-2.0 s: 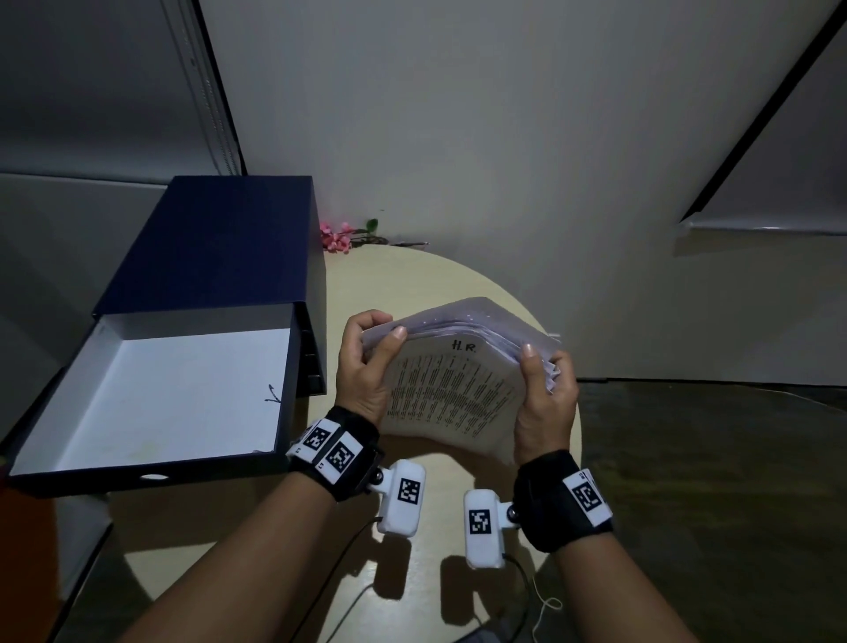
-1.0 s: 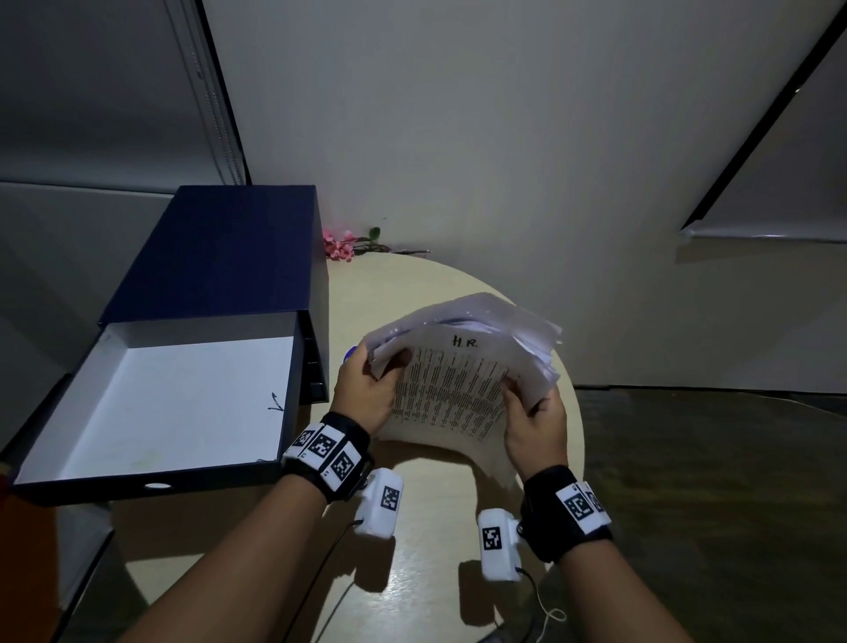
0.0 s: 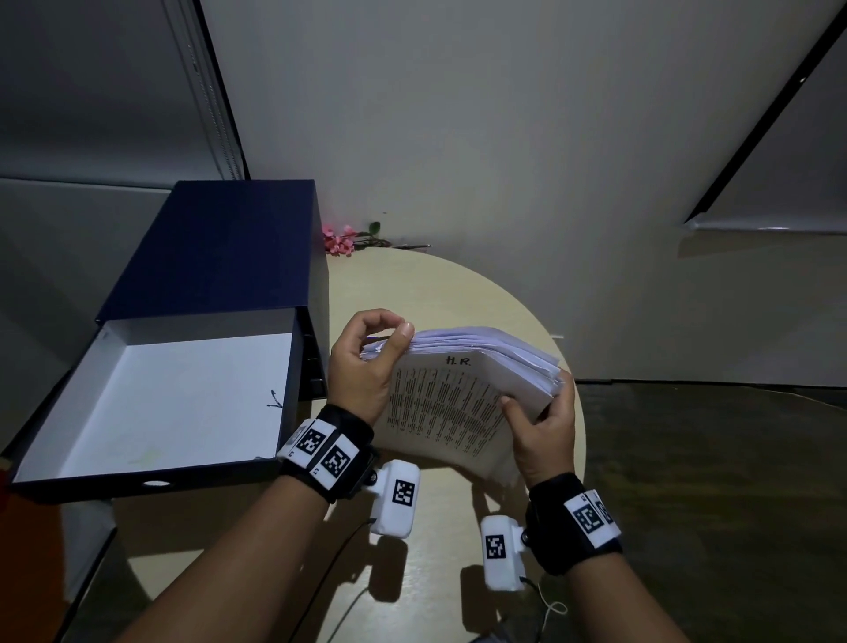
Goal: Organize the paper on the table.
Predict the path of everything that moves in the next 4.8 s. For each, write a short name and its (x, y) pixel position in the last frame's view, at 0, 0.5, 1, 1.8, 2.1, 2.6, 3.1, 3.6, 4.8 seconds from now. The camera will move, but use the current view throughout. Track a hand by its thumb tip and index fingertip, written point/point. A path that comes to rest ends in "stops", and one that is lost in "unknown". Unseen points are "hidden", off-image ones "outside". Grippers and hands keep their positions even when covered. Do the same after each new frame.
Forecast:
stack of printed papers marked H.R.: (458, 392) (472, 389) (474, 441) (460, 446) (460, 437) (458, 439) (455, 440) (456, 440) (458, 432)
left hand: (406, 325)/(399, 325) (446, 356)/(438, 308) (387, 419)/(402, 385) (370, 456)/(362, 428) (377, 412)/(366, 405) (361, 396)/(363, 402) (358, 394)/(360, 392) (372, 409)/(360, 392) (377, 409)/(369, 404)
right hand: (504, 394)/(536, 364) (520, 360)/(505, 332) (569, 408)/(638, 378) (543, 479)/(547, 454) (551, 433)/(564, 429) (570, 421)/(568, 421) (564, 420)/(570, 425) (557, 416)/(571, 412) (546, 426)/(566, 426)

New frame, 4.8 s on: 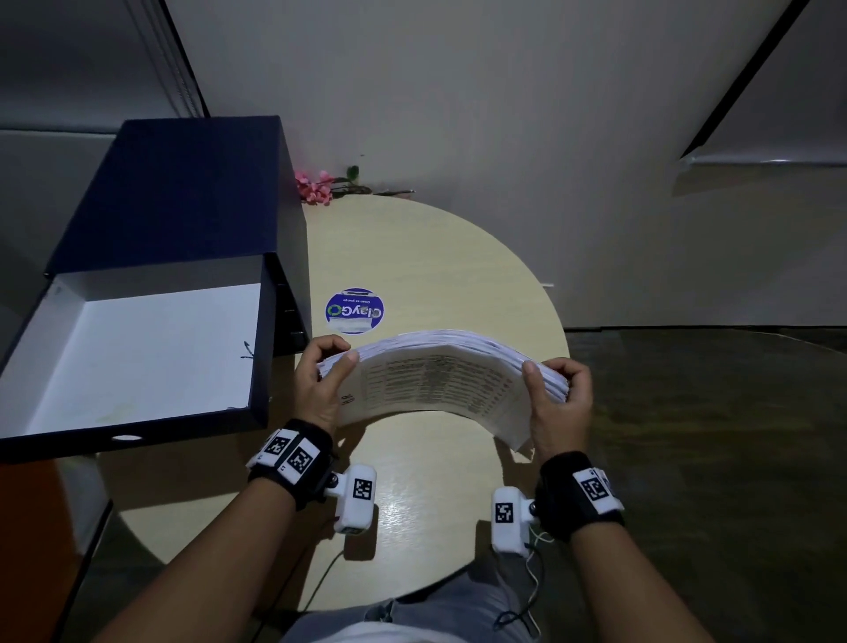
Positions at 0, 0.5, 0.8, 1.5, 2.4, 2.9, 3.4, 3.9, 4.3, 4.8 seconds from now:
stack of printed papers marked H.R.: (439, 377) (436, 377) (416, 376) (474, 366) (429, 353) (429, 366) (431, 351) (429, 346) (434, 341) (428, 362)
left hand: (354, 356)/(347, 352) (341, 341)/(343, 345) (362, 381)/(346, 360) (378, 382)/(372, 364) (375, 316)/(359, 305) (360, 294)/(360, 301) (373, 341)/(361, 298) (373, 339)/(356, 312) (379, 330)/(359, 304) (373, 366)/(349, 327)
right hand: (529, 367)/(549, 366) (545, 360)/(548, 363) (420, 355)/(432, 305) (398, 374)/(383, 337) (484, 347)/(495, 335) (515, 304)/(510, 315) (485, 343)/(508, 308) (487, 343)/(497, 322) (494, 341)/(518, 308) (480, 375)/(495, 344)

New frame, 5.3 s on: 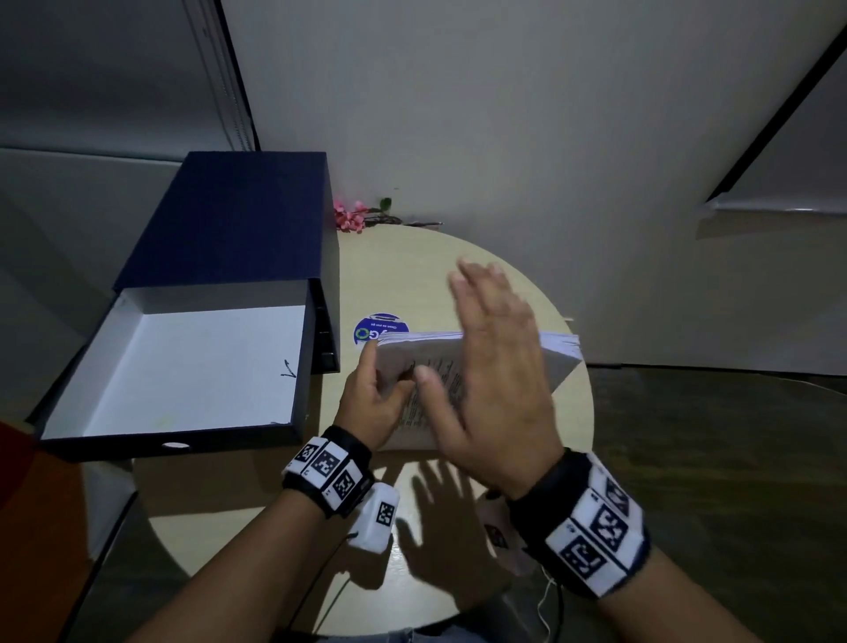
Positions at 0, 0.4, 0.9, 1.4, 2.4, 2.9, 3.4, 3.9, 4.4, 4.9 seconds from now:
stack of printed papers marked H.R.: (450, 382) (493, 375) (454, 393) (459, 399) (465, 380) (465, 376) (478, 396) (505, 384) (467, 409) (469, 406)
left hand: (414, 375)/(393, 339) (411, 369)/(403, 339) (407, 376)/(403, 336) (408, 352)/(407, 328) (399, 316)/(403, 323) (404, 349)/(403, 329) (441, 378)/(441, 345) (399, 375)/(386, 360) (380, 416)/(372, 389) (375, 371)/(378, 379)
right hand: (427, 363)/(464, 273) (384, 396)/(407, 319) (499, 369)/(516, 303) (520, 370)/(529, 347) (550, 337)/(538, 341) (531, 361)/(554, 332) (528, 356)/(528, 351) (604, 377)/(606, 364) (544, 429)/(549, 416) (574, 391)/(564, 399)

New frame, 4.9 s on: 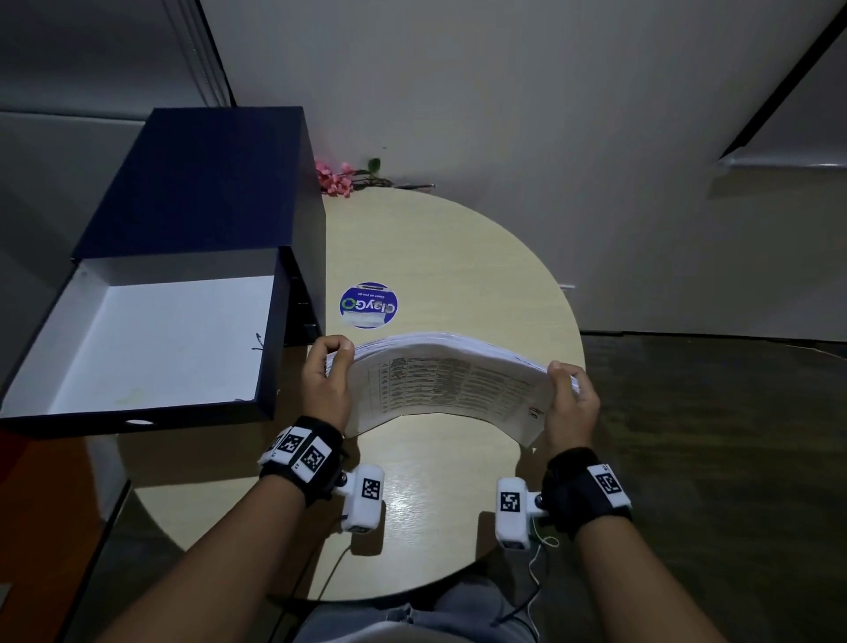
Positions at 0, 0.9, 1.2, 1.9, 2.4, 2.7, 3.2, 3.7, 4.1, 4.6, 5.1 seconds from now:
stack of printed papers marked H.R.: (447, 379) (471, 381) (468, 349) (450, 351) (442, 352) (440, 359) (436, 360) (432, 358) (433, 370) (438, 350) (439, 361)
left hand: (349, 344)/(352, 353) (413, 346)/(386, 292) (425, 305)/(440, 285) (392, 338)/(373, 314) (376, 337)/(364, 309) (382, 338)/(366, 312) (360, 291)/(368, 299) (384, 319)/(379, 306) (372, 298)/(374, 288) (384, 323)/(367, 305) (386, 337)/(372, 316)
right hand: (557, 364)/(547, 372) (553, 331)/(537, 320) (489, 274)/(476, 246) (495, 340)/(510, 320) (499, 351)/(512, 326) (494, 353)/(514, 330) (531, 295)/(520, 311) (535, 294)/(544, 286) (490, 310)/(547, 236) (493, 338)/(503, 318) (498, 353)/(511, 333)

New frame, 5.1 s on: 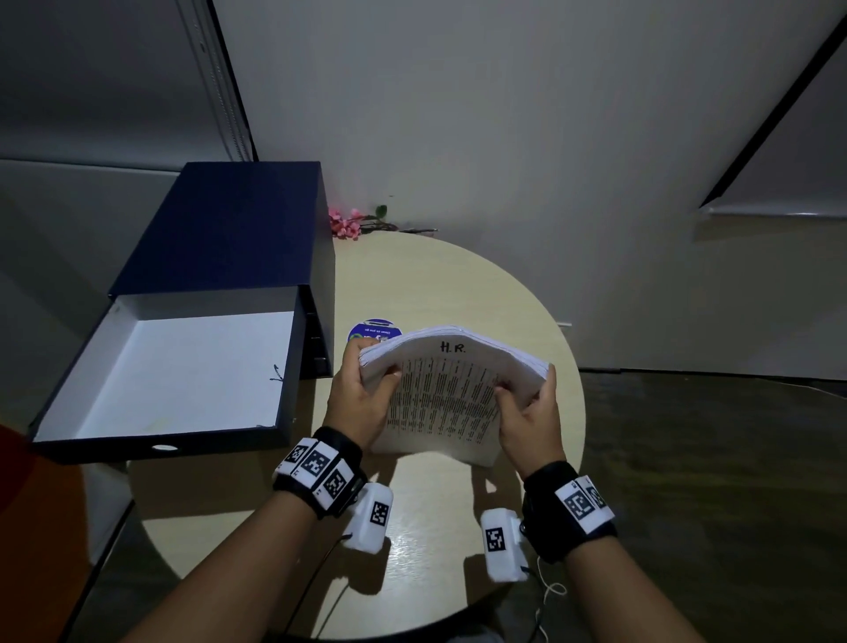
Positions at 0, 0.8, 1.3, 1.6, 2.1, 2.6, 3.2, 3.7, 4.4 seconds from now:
stack of printed papers marked H.R.: (447, 391) (479, 377) (438, 391) (437, 398) (440, 382) (448, 383) (451, 367) (440, 377) (434, 381)
left hand: (398, 368)/(385, 348) (373, 340)/(412, 341) (389, 359)/(386, 339) (388, 344)/(386, 327) (391, 371)/(379, 346) (390, 391)/(378, 357) (396, 400)/(386, 371) (393, 401)/(374, 371) (381, 343)/(364, 327)
right hand: (501, 384)/(514, 365) (359, 381)/(371, 313) (492, 358)/(523, 296) (501, 354)/(506, 341) (492, 392)/(499, 370) (503, 394)/(516, 371) (509, 371)/(515, 354) (490, 401)/(507, 378) (492, 361)/(515, 338)

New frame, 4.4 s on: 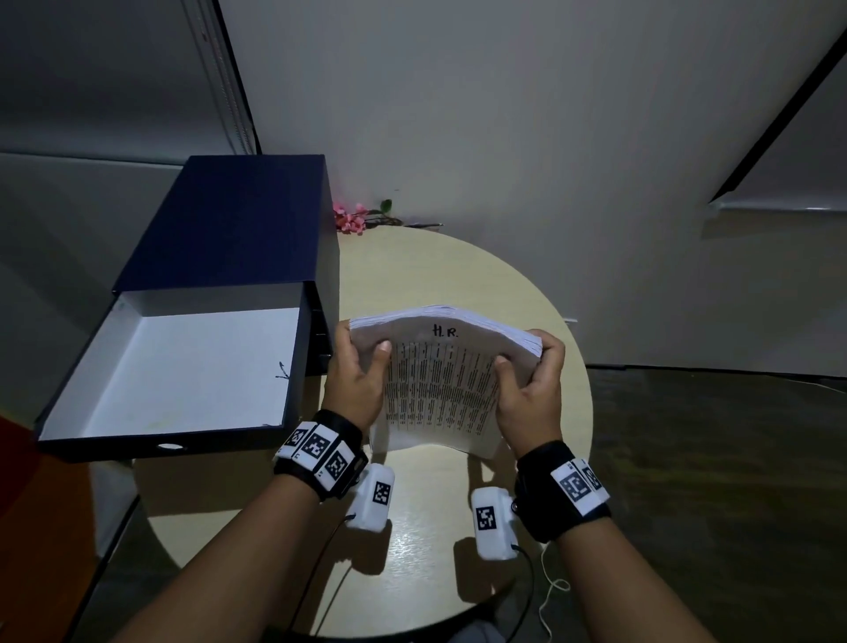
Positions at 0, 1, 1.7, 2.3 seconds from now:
left hand: (389, 341)/(371, 324) (371, 314)/(376, 321) (379, 343)/(383, 326) (382, 374)/(367, 347)
right hand: (502, 359)/(525, 337) (524, 321)/(516, 332) (508, 369)/(507, 348) (494, 388)/(509, 364)

